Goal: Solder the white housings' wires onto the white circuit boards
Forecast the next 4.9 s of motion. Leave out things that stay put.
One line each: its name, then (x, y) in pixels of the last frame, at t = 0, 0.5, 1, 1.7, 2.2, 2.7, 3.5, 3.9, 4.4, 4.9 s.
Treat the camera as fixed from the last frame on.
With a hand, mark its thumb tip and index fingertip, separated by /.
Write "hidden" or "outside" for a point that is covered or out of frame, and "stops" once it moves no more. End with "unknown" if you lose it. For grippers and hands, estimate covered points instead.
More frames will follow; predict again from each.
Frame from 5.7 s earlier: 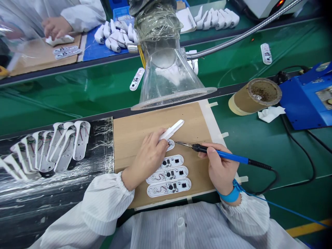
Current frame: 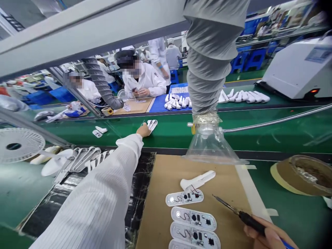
blue soldering iron: hidden hidden (268, 232) (286, 242) (289, 242) (280, 235) (265, 221) (262, 220) (261, 220) (258, 219)
white plastic housing: (198, 181) (198, 181) (198, 181) (198, 181) (198, 181) (203, 176) stops
white oval circuit board: (185, 198) (185, 198) (185, 198) (185, 198) (185, 198) (197, 192) (201, 194) stops
white plastic housing: hidden (144, 153) (146, 158) (148, 165) stops
white oval circuit board: hidden hidden (192, 132) hidden hidden (178, 169) stops

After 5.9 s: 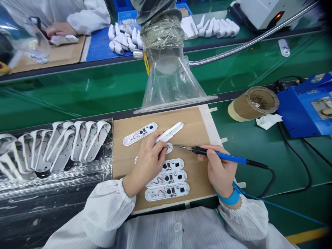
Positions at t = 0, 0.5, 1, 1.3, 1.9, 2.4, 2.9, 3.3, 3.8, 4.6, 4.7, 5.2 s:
blue soldering iron: (220, 155) (220, 155) (222, 159) (224, 161) (222, 165) (221, 166) (225, 166) (229, 165) (237, 166) (233, 164) stops
white plastic housing: (169, 133) (169, 133) (173, 135) (175, 137) (175, 138) (176, 137) (176, 137) (176, 137) (162, 132) (129, 137) (115, 125) (4, 87)
white oval circuit board: (168, 148) (168, 149) (169, 149) (172, 152) (173, 151) (174, 151) (173, 151) (173, 151) (160, 151) (140, 134) (121, 116) (18, 102)
left hand: (164, 147)/(167, 149) (164, 148)/(166, 150) (163, 147)/(169, 150) (167, 150)/(170, 153) (166, 149)/(171, 154) (169, 148)/(170, 154) (167, 148)/(168, 153) (167, 148)/(169, 152) (155, 145)/(157, 150) (110, 130)/(110, 136) (93, 118)/(94, 123) (109, 106)/(110, 104)
right hand: (207, 149)/(201, 148) (207, 150)/(201, 149) (208, 153)/(202, 152) (210, 154)/(204, 153) (209, 158)/(203, 157) (207, 159)/(202, 158) (211, 158)/(205, 157) (216, 157)/(210, 155) (226, 157)/(218, 155) (223, 157)/(217, 154) stops

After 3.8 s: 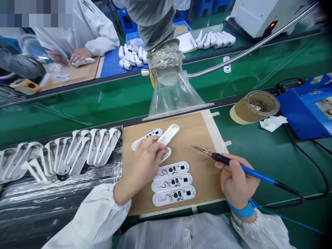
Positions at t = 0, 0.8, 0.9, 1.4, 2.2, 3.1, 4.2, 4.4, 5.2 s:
white plastic housing: (167, 136) (135, 142) (122, 131) (17, 101) stops
white oval circuit board: (165, 154) (145, 138) (128, 122) (25, 113) stops
white oval circuit board: (147, 138) (147, 138) (147, 138) (147, 138) (169, 160) hidden (167, 161) stops
white oval circuit board: (227, 64) (227, 64) (227, 64) (227, 64) (227, 64) hidden (146, 84) (154, 122) (168, 152)
left hand: (161, 149)/(163, 153) (121, 135)/(121, 141) (108, 125)/(108, 129) (121, 115)/(121, 113) (163, 158)/(170, 151) unknown

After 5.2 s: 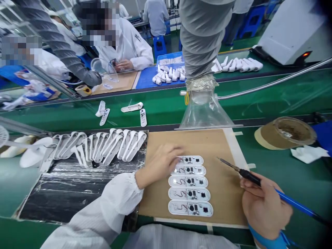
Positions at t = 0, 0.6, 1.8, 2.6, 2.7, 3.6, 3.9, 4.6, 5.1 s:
blue soldering iron: (270, 187) (272, 187) (271, 179) (258, 180) (259, 180) (252, 178) stops
white plastic housing: (135, 146) (147, 147) (179, 139) (199, 142) (202, 142) stops
white oval circuit board: (188, 160) (200, 159) stops
left hand: (175, 156)/(183, 151) (148, 134)/(148, 138) (174, 142)/(174, 145) (192, 151)/(193, 155) (194, 153)/(196, 157) (197, 154)/(197, 156) stops
right hand: (260, 180)/(253, 175) (264, 177)/(254, 173) (260, 169)/(250, 164) (247, 171)/(238, 164) (248, 172)/(240, 166) (238, 169)/(233, 166) stops

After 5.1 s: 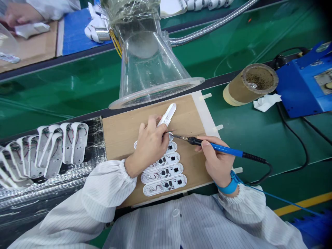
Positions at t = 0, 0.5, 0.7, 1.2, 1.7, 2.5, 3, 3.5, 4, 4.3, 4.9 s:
blue soldering iron: (215, 147) (216, 146) (215, 146) (216, 146) (214, 146) (214, 147) (216, 146) (214, 146) (218, 146) (220, 147) (223, 147)
right hand: (203, 140)/(197, 139) (203, 140)/(198, 139) (203, 140)/(197, 139) (204, 140)/(199, 139) (202, 139)/(197, 138) (202, 140)/(197, 139) (203, 140)/(198, 139) (201, 140)/(196, 139) (205, 139)/(200, 138) (207, 139)/(202, 138) (212, 140)/(205, 137)

